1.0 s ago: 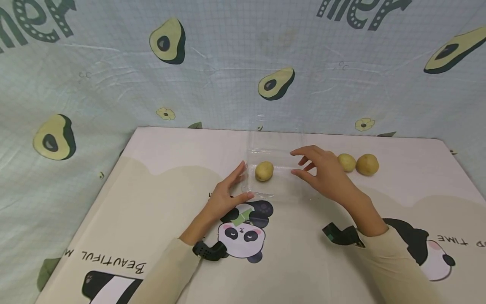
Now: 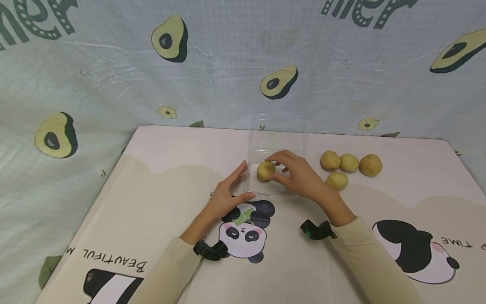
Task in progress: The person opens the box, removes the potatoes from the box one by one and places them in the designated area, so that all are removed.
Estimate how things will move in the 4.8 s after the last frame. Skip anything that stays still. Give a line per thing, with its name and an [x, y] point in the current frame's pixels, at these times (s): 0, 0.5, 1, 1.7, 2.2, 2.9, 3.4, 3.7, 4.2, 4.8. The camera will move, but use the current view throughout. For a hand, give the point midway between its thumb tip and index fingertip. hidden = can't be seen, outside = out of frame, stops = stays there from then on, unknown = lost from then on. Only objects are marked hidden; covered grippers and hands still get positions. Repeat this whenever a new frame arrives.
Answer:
oval yellow potato: [266, 171] [266, 172] [266, 173] [267, 174] [266, 175] [266, 176] [267, 177] [267, 179] [275, 173] [299, 164]
right hand: [265, 170] [262, 174] [263, 176] [262, 176] [261, 178] [262, 179] [262, 178] [263, 179] [271, 174] [296, 165]

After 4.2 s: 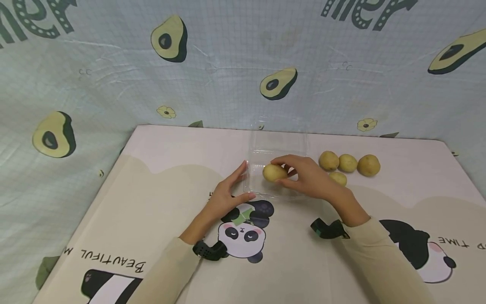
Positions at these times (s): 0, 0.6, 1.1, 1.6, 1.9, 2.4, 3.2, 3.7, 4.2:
oval yellow potato: [275, 173] [299, 164] [324, 163] [348, 166] [357, 170] [362, 177] [359, 184] stops
right hand: [271, 174] [296, 166] [321, 165] [345, 168] [355, 172] [359, 180] [357, 186] stops

